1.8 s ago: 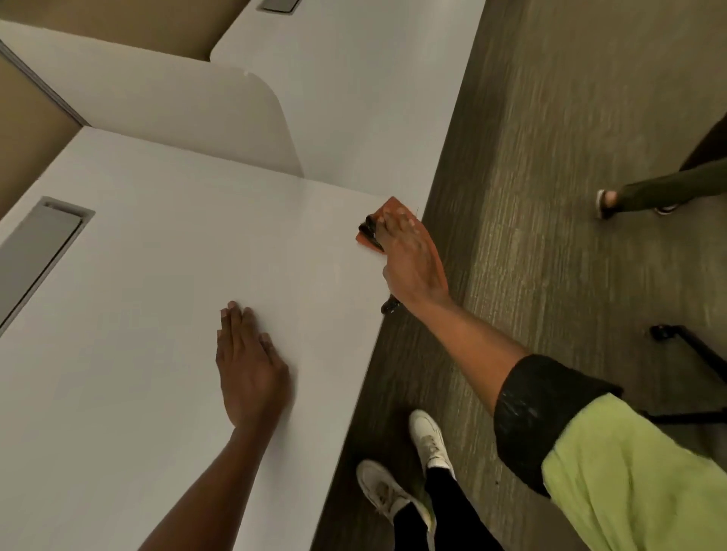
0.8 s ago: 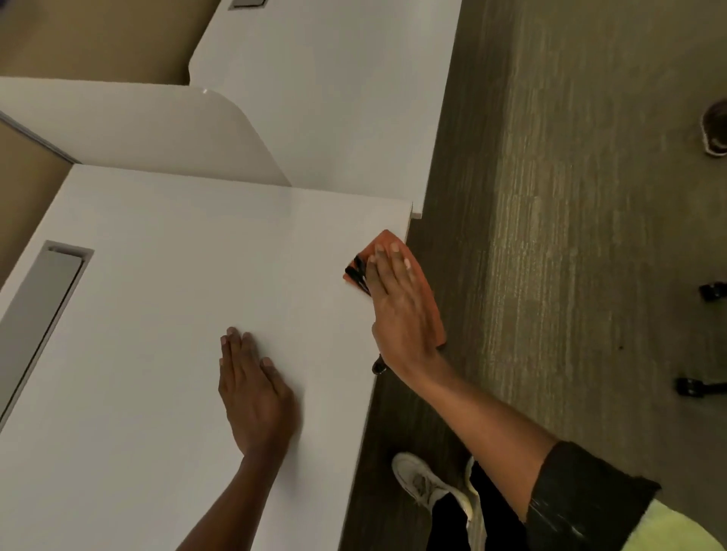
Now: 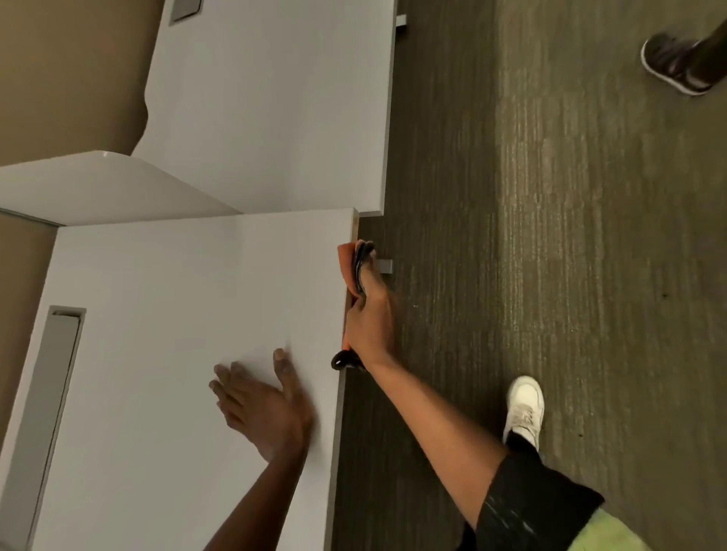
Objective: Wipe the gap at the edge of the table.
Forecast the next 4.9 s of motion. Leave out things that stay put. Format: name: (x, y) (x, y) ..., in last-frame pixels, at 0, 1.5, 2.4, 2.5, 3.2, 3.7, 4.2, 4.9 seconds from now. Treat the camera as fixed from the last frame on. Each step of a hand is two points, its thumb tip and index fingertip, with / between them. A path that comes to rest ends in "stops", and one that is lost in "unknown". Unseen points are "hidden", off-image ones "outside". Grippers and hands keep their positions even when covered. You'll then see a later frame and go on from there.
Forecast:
orange rag with black trim: (356, 293) (352, 310) (394, 232) (399, 231) (409, 203) (368, 201) (374, 204) (364, 205)
left hand: (276, 356)/(229, 367) (278, 352)/(232, 363) (275, 351)/(231, 366) (274, 350)/(230, 367) (308, 234)/(278, 271) (307, 228)/(281, 270) (307, 239)/(283, 271) (307, 240)/(282, 273)
right hand: (356, 297)/(363, 253) (354, 314)/(356, 264) (399, 229)/(364, 205) (404, 228)/(369, 209) (412, 200)/(367, 195) (366, 195)/(329, 185) (376, 198)/(336, 188) (362, 199)/(321, 190)

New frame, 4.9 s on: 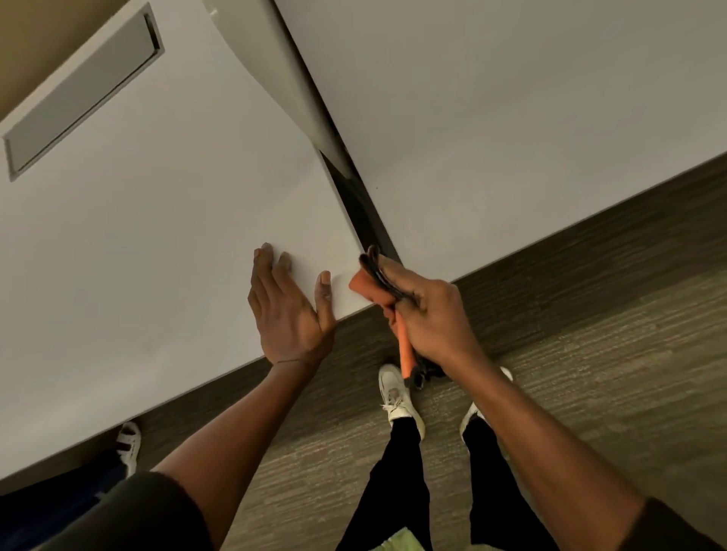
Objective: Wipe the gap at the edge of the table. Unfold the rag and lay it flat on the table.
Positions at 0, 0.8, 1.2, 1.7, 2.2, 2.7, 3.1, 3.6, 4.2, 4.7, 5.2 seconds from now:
orange rag with black trim: (390, 309) (379, 287) (362, 253) (358, 245) (374, 350) (334, 266) (241, 388) (97, 410) (27, 375) outside outside
left hand: (319, 272)/(284, 259) (318, 272)/(282, 256) (317, 274)/(280, 257) (315, 273)/(282, 256) (283, 274)/(273, 259) (226, 344)/(207, 308) (183, 343)/(202, 321) (37, 387)/(100, 394) (5, 336)/(21, 339) outside outside
right hand: (398, 300)/(381, 252) (387, 274)/(367, 231) (369, 244)/(352, 209) (371, 235)/(341, 194) (401, 356)/(360, 302) (362, 304)/(318, 256) (269, 417)/(211, 385) (125, 407)/(49, 370) (8, 377)/(30, 324) outside outside

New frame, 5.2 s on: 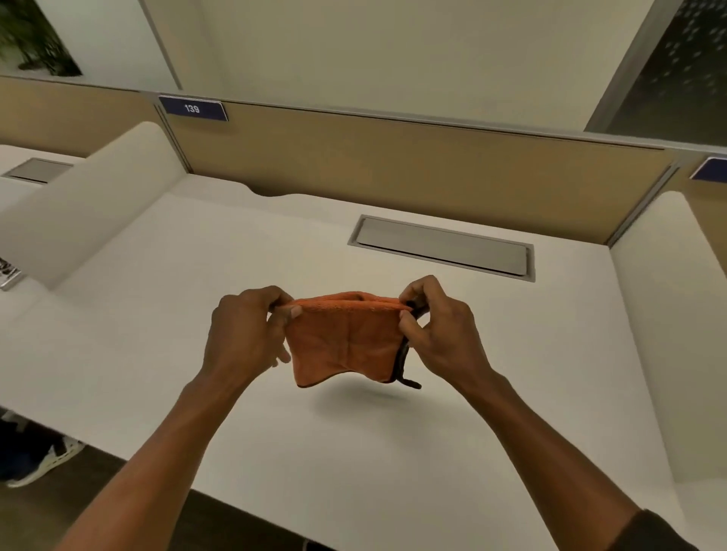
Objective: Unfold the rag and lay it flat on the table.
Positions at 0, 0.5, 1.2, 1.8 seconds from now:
orange rag with black trim: (348, 337) (286, 267) (307, 260) (311, 262)
left hand: (297, 306)/(299, 317) (259, 232)/(255, 238) (298, 281)/(297, 245) (300, 281)/(300, 245)
right hand: (406, 314)/(408, 302) (340, 259)/(326, 258) (305, 275)/(323, 255) (307, 287)/(329, 265)

